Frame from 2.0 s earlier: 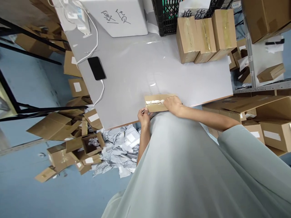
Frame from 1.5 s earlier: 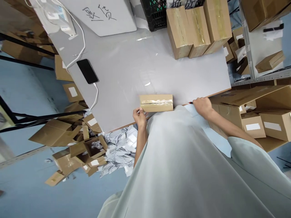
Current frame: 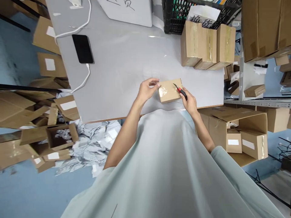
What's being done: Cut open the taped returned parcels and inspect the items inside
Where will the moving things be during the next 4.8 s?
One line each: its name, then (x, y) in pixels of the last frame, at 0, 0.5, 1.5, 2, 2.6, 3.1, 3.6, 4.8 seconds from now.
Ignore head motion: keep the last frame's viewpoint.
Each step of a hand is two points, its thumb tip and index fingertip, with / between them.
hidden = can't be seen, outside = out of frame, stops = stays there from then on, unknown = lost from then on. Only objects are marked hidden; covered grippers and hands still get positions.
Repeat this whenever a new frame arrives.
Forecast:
small taped cardboard box: (170, 90) (170, 89) (171, 91) (171, 94) (173, 93) (172, 93) (173, 97) (173, 95)
red and black utility knife: (181, 91) (170, 97) (165, 101) (163, 103) (170, 111) (169, 107) (168, 109) (167, 107)
left hand: (160, 85)/(158, 82) (159, 89)/(157, 87) (159, 89)/(159, 86) (158, 92)/(159, 89) (159, 92)/(160, 89) (164, 95)/(160, 91) (166, 99)/(161, 94) (165, 96)/(161, 92)
right hand: (181, 93)/(179, 88) (170, 100)/(168, 94) unknown

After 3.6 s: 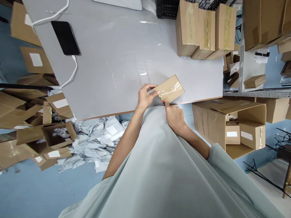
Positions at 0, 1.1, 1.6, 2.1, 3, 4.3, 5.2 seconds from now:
small taped cardboard box: (170, 90) (169, 87) (169, 86) (172, 88) (169, 85) (161, 96) (162, 96)
red and black utility knife: (164, 102) (163, 99) (162, 97) (164, 101) (180, 73) (164, 86) (166, 85)
left hand: (161, 91)/(156, 87) (161, 88)/(156, 84) (161, 87)/(156, 84) (162, 91)/(160, 87) (166, 95)/(159, 83) (156, 79)/(158, 81) (157, 79)/(158, 82)
right hand: (169, 108)/(167, 104) (168, 107)/(166, 99) (169, 108)/(167, 98) (167, 109)/(168, 103) (180, 75)/(178, 71) (168, 88)/(168, 89) (170, 89)/(169, 88)

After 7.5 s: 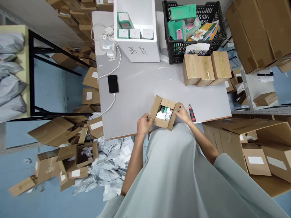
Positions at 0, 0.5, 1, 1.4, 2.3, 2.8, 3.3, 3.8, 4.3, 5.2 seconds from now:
left hand: (150, 118)/(151, 116) (152, 100)/(153, 96) (160, 117)/(151, 108) (146, 120)/(148, 114) (163, 112)/(163, 106) (165, 115)/(165, 105) (162, 113)/(165, 104) (164, 114)/(167, 106) (164, 116)/(167, 106) (151, 114)/(154, 107)
right hand: (174, 112)/(177, 102) (179, 118)/(181, 116) (172, 113)/(171, 104) (182, 111)/(181, 103) (175, 113)/(171, 108) (174, 113)/(169, 105) (173, 111)/(169, 103) (174, 111)/(169, 105) (174, 112)/(170, 105) (179, 117)/(168, 109)

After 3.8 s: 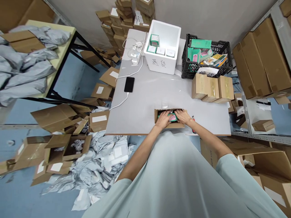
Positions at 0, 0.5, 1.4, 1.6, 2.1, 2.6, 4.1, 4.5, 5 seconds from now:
small taped cardboard box: (170, 119) (169, 119) (174, 114) (174, 114) (174, 114) (174, 114) (174, 114) (176, 112) (176, 113)
green and pink product box: (172, 117) (170, 118) (169, 118) (173, 118) (177, 113) (158, 107) (165, 98) stops
crumpled white paper wad: hidden hidden (161, 109) (158, 111) (164, 98) (171, 80) (178, 85) (189, 90) hidden
left hand: (169, 121)/(173, 114) (168, 122)/(173, 113) (160, 117)/(163, 112) (163, 113)/(164, 108) (154, 104)/(164, 103) (146, 105)/(150, 102) (157, 110)/(155, 109) (165, 119)/(163, 118) (163, 117)/(161, 121)
right hand: (178, 119)/(175, 113) (178, 120)/(176, 114) (184, 125)/(176, 115) (189, 126)/(181, 115) (187, 125)/(194, 113) (175, 110)/(178, 102) (177, 92)/(176, 90) (186, 102)/(184, 98) (189, 119)/(186, 118)

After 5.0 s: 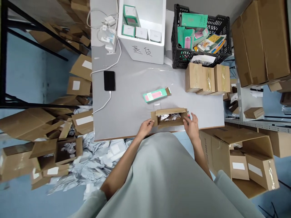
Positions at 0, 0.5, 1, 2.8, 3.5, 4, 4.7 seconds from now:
small taped cardboard box: (170, 117) (125, 122) (110, 118) (142, 117) (146, 116) (148, 116) (149, 114)
left hand: (156, 120)/(155, 124) (108, 126)/(111, 130) (87, 127)/(95, 124) (131, 125)/(131, 117) (137, 120)/(131, 111) (142, 118)/(139, 110) (147, 118)/(142, 111)
right hand: (184, 120)/(181, 118) (150, 115)/(151, 111) (143, 113)/(147, 110) unknown

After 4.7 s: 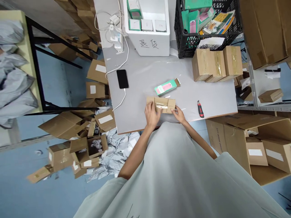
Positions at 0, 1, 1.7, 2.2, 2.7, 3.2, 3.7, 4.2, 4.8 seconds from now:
small taped cardboard box: (161, 105) (122, 117) stops
green and pink product box: (166, 87) (166, 87) (167, 87) (176, 106) (182, 111) (186, 114) (189, 116) (189, 118) (186, 118)
left hand: (161, 108)/(155, 102) (106, 119)/(106, 118) (167, 96)/(162, 88) (177, 113)/(173, 108) (180, 124)/(175, 111) (184, 126)/(180, 113) (185, 129)/(181, 114) stops
right hand: (171, 109)/(172, 105) (149, 109)/(148, 106) (183, 107)/(182, 108) (184, 93)/(183, 88) (186, 100)/(180, 94) (197, 105)/(189, 103) (200, 111)/(192, 111) (200, 114)/(195, 113) (196, 107)/(186, 101)

